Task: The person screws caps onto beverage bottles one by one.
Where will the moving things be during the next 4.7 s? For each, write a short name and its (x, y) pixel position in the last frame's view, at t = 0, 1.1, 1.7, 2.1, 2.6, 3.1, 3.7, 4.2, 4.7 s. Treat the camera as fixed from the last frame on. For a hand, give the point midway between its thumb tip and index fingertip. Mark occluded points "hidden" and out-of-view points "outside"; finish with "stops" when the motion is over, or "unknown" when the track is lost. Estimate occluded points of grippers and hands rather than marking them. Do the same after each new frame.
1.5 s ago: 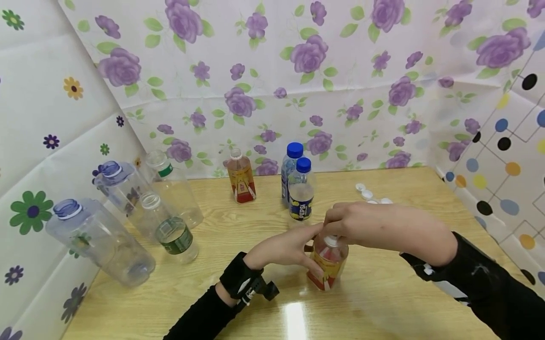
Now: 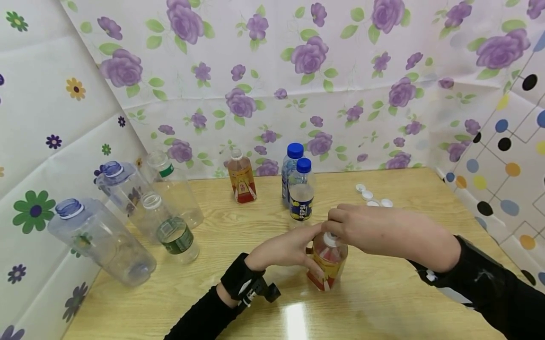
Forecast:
right hand: (334, 233) (328, 237) (328, 238) (327, 240) (326, 240) (328, 240) (328, 241) (329, 239) (341, 227)

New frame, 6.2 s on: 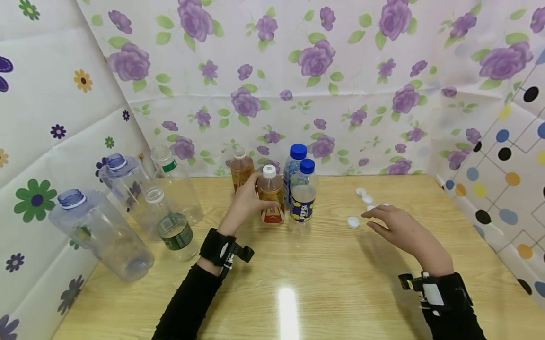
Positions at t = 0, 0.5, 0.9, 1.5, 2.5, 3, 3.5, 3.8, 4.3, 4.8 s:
tea bottle with red and yellow label: (242, 172) (242, 172) (242, 172) (242, 178) (315, 241) (314, 251) stops
left hand: (268, 187) (269, 189) (236, 173) (239, 168) (318, 229) (316, 242) (314, 245) stops

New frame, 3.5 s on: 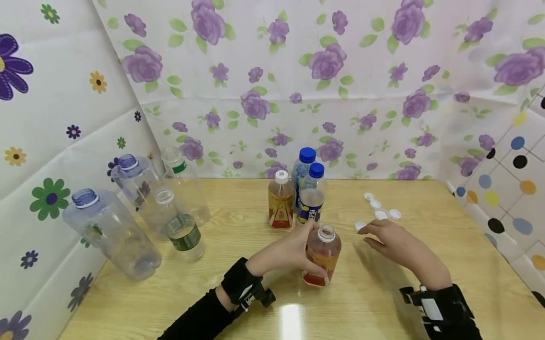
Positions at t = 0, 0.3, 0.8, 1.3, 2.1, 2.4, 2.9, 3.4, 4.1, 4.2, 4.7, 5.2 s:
white tea bottle cap: (369, 196) (369, 196) hidden hidden (356, 194) (348, 203) (341, 217) (328, 228) (329, 231) stops
right hand: (356, 235) (362, 213) (363, 193) (356, 196) (345, 192) (339, 200) (333, 223) (322, 234) (323, 236) (323, 236) (316, 228) (319, 233)

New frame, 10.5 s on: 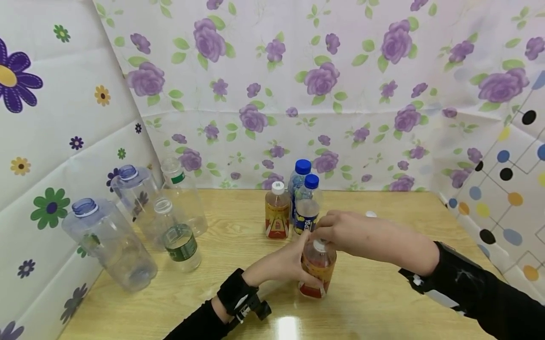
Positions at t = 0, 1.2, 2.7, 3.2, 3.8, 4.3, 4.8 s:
tea bottle with red and yellow label: (317, 268) (317, 268) (317, 269) (318, 269) (318, 269) (318, 269) (253, 197)
white tea bottle cap: (320, 245) (320, 245) (319, 245) (320, 245) (323, 242) (323, 243) (248, 172)
left hand: (316, 249) (318, 251) (319, 250) (316, 251) (317, 261) (316, 261) (259, 193)
right hand: (315, 244) (317, 245) (322, 240) (315, 248) (338, 236) (358, 237) (365, 238)

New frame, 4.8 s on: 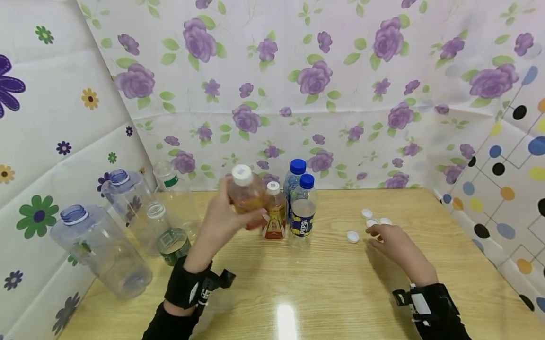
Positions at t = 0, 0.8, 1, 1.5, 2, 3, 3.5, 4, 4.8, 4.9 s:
tea bottle with red and yellow label: (248, 198) (238, 203) stops
small clear water bottle with green label: (171, 242) (171, 242) (171, 242) (171, 242) (171, 242) (160, 244) (220, 227) (292, 256) (298, 254) (298, 254)
left hand: (254, 194) (236, 194) (236, 198) (235, 198) (217, 202) (156, 206) (228, 196) (299, 230) (303, 235) (304, 235)
right hand: (361, 236) (357, 240) (357, 240) (356, 242) (354, 243) (348, 246) (347, 246) (350, 243) (346, 235) (345, 235)

